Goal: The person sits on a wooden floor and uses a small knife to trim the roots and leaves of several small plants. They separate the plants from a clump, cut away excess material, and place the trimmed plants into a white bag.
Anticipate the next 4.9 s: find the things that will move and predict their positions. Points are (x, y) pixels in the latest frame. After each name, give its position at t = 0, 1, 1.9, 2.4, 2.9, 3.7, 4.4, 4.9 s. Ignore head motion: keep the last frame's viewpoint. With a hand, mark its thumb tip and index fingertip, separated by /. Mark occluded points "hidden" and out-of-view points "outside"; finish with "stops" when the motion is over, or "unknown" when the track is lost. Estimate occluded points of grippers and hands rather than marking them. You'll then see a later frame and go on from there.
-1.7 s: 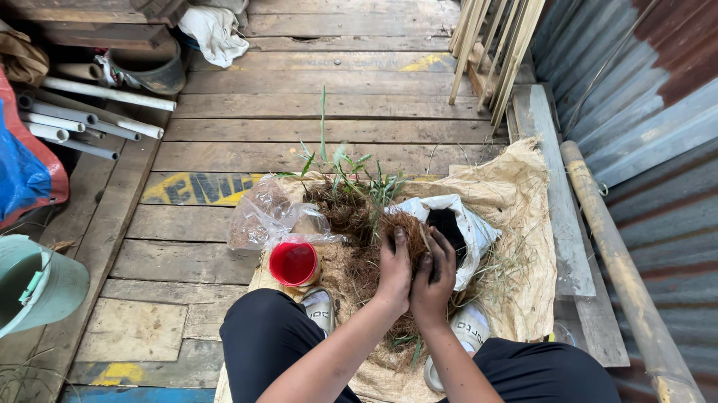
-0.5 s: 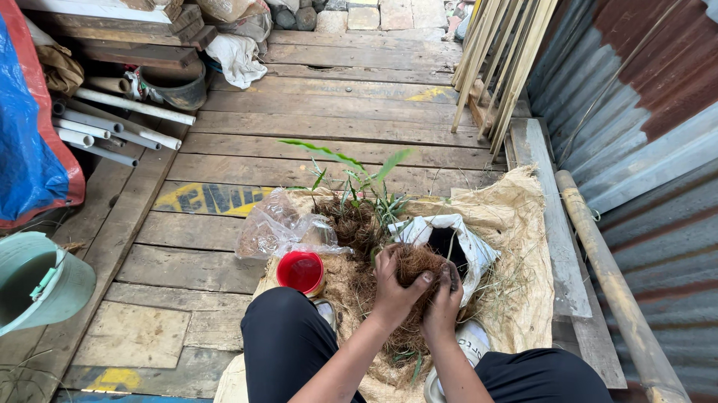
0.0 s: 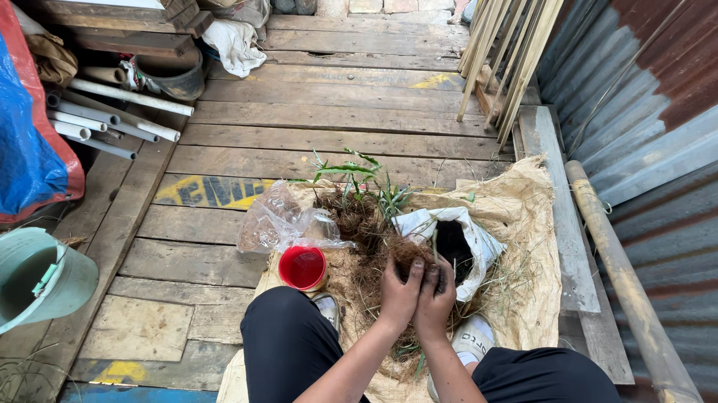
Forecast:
leafy seedling with brown fiber root ball: (409, 257) (390, 247) (395, 248) (400, 256) (398, 254) (403, 263) (400, 257) (401, 255)
left hand: (423, 260)/(414, 251) (398, 249)/(378, 245) (406, 253)/(391, 244) (416, 265)/(410, 257) (413, 265)/(398, 251) (420, 276)/(411, 263) (416, 266)/(403, 260) (410, 260)/(403, 262)
right hand: (432, 265)/(427, 258) (441, 272)/(432, 266) (424, 276)/(418, 275) (424, 269)/(419, 270) (436, 267)/(428, 268) (422, 269)/(417, 270) (416, 279)/(417, 274) (413, 277)/(415, 273)

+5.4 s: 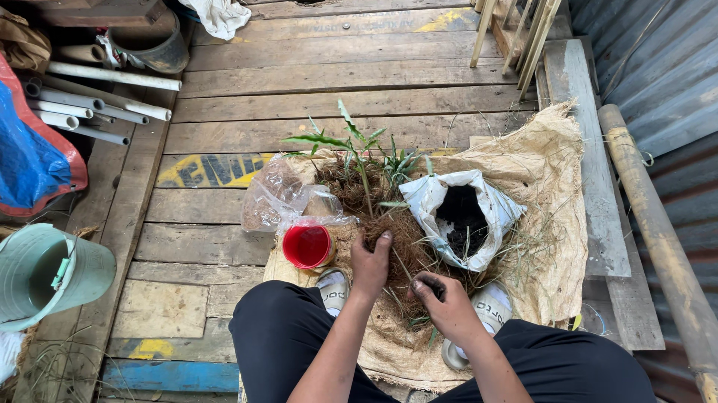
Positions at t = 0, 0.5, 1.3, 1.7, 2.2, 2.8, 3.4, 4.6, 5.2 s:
leafy seedling with brown fiber root ball: (384, 237) (381, 247) (410, 273) (412, 269) (410, 264) (418, 268) (414, 279) (404, 279) (410, 287)
left hand: (387, 233)/(382, 231) (363, 230)/(368, 228) (392, 245)/(399, 245) (389, 244)/(395, 242) (394, 247)/(393, 234) (409, 252)/(394, 244) (398, 248)/(419, 259) (391, 251)/(396, 242) (406, 270)/(405, 248)
right hand: (413, 283)/(410, 290) (406, 295)/(404, 306) (441, 289)/(434, 263) (434, 284)/(424, 252) (434, 276)/(432, 256) (439, 278)/(442, 258) (442, 277)/(443, 269) (443, 261)/(432, 253) (438, 235)/(419, 237)

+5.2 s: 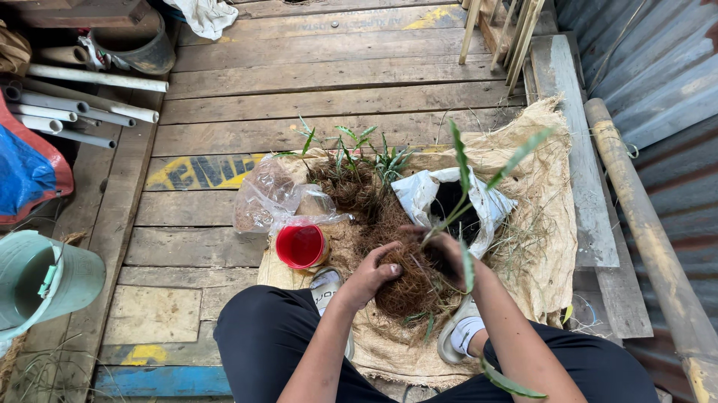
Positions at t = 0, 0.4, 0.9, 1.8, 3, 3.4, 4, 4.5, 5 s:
leafy seedling with brown fiber root ball: (403, 285) (407, 283) (392, 263) (354, 235) (350, 233) (360, 238) (350, 228) (351, 228) (359, 234)
left hand: (397, 268)/(398, 246) (415, 284)/(406, 251) (397, 270)/(382, 249) (351, 216)/(332, 211) (326, 227)/(343, 220) (331, 231)/(356, 223) (329, 226)/(335, 218) (329, 230)/(337, 222) (331, 232)/(355, 225)
right hand: (430, 232)/(411, 235) (469, 216)/(456, 226) (519, 209)/(502, 217) (469, 270)/(459, 288) (385, 286)/(384, 280) (389, 277)/(388, 280) (389, 288)/(389, 279) (399, 283)/(399, 281) (399, 276)/(400, 281)

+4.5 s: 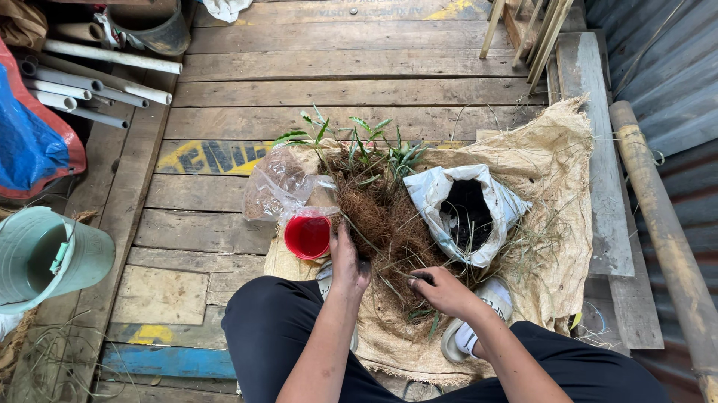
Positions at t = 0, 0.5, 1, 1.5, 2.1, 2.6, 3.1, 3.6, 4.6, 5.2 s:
leafy seedling with brown fiber root ball: (363, 222) (372, 228) (356, 226) (389, 238) (418, 253) (424, 258) (413, 256) (412, 261) (418, 265) (395, 243)
left hand: (342, 223)/(350, 215) (344, 224)/(368, 219) (344, 220)/(329, 217) (370, 231)/(377, 236) (417, 251)/(398, 236) (434, 264)/(419, 244) (401, 238)/(394, 244) (392, 232)/(402, 234) (431, 268)/(406, 245) (410, 241)/(384, 229)
right hand: (410, 280)/(409, 277) (409, 272)/(410, 278) (420, 283)/(420, 290) (415, 269)/(419, 271) (443, 247)/(438, 233) (449, 248)/(448, 230) (455, 239)/(455, 227) (438, 253)/(433, 243) (453, 245)/(450, 238) (412, 269)/(412, 268)

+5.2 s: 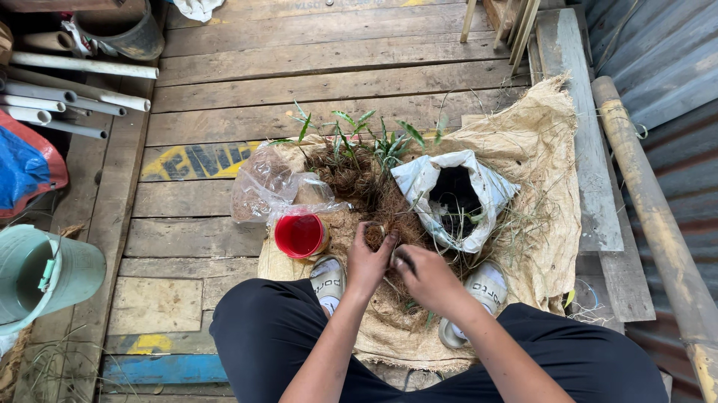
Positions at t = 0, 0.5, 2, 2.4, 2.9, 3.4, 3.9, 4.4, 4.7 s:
leafy seedling with brown fiber root ball: (381, 238) (390, 237) (374, 230) (384, 229) (409, 249) (411, 249) (400, 241) (373, 227) (376, 226)
left hand: (396, 235)/(370, 225) (396, 238)/(374, 227) (365, 226)/(372, 229) (374, 233)/(387, 232) (402, 245)/(392, 235) (418, 261)/(390, 231) (411, 254)/(392, 223) (381, 231)/(357, 216) (374, 234)/(377, 228)
right hand: (399, 263)/(399, 262) (405, 258)/(404, 244) (395, 279)/(394, 278) (398, 265)/(409, 266) (432, 266)/(425, 248) (447, 238)/(442, 220) (443, 238)/(447, 227) (402, 268)/(402, 258) (392, 273)/(390, 262)

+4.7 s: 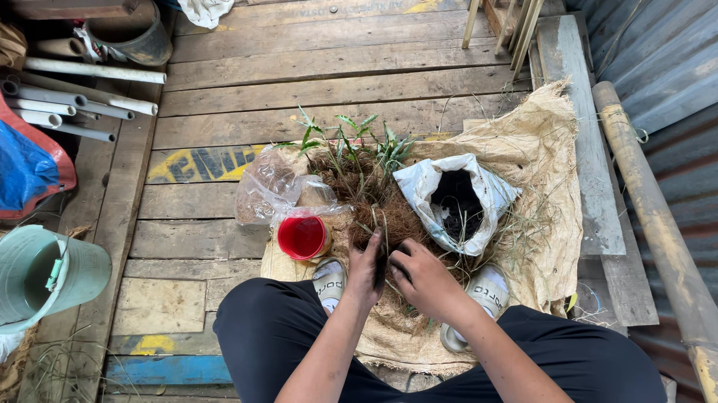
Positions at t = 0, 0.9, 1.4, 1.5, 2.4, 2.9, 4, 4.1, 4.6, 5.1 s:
leafy seedling with brown fiber root ball: (379, 226) (392, 242) (375, 232) (375, 233) (385, 238) (407, 251) (396, 245) (386, 239) (376, 236) (386, 240)
left hand: (377, 234)/(379, 228) (386, 234)/(384, 234) (374, 228)/(372, 227) (372, 228)/(372, 227) (365, 230)/(374, 232) (400, 241)/(382, 248) (405, 242)/(400, 245) (398, 235)/(394, 246) (369, 230)/(376, 236) (370, 237)/(384, 245)
right hand: (395, 272)/(393, 261) (421, 255)/(421, 243) (406, 266)/(406, 258) (408, 265)/(408, 257) (403, 267)/(405, 266) (437, 261)/(430, 243) (444, 245)/(448, 237) (431, 256)/(433, 252) (390, 285)/(391, 281) (393, 283)/(395, 281)

